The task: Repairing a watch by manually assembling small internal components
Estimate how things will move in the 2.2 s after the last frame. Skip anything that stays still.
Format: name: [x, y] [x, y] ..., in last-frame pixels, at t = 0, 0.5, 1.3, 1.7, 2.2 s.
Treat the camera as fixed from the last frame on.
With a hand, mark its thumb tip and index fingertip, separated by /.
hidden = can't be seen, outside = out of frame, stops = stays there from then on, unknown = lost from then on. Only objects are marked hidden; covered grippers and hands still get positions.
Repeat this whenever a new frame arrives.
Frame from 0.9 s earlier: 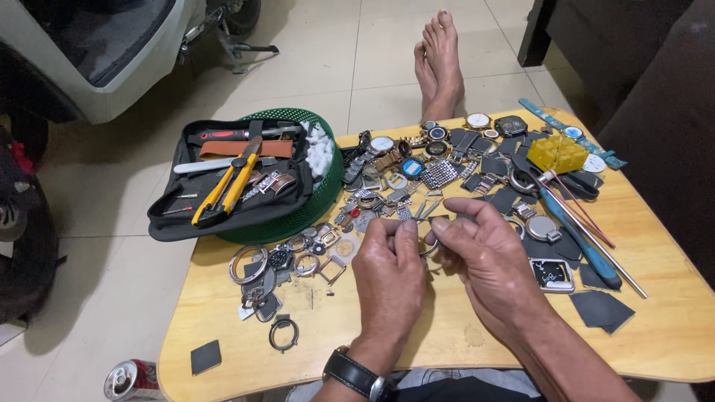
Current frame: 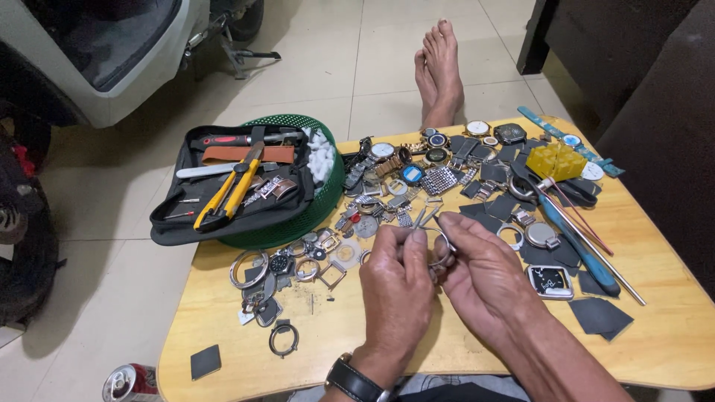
left hand: [423, 233]/[429, 242] [440, 238]/[444, 248] [420, 231]/[423, 244] [414, 236]/[417, 251] [420, 232]/[423, 232]

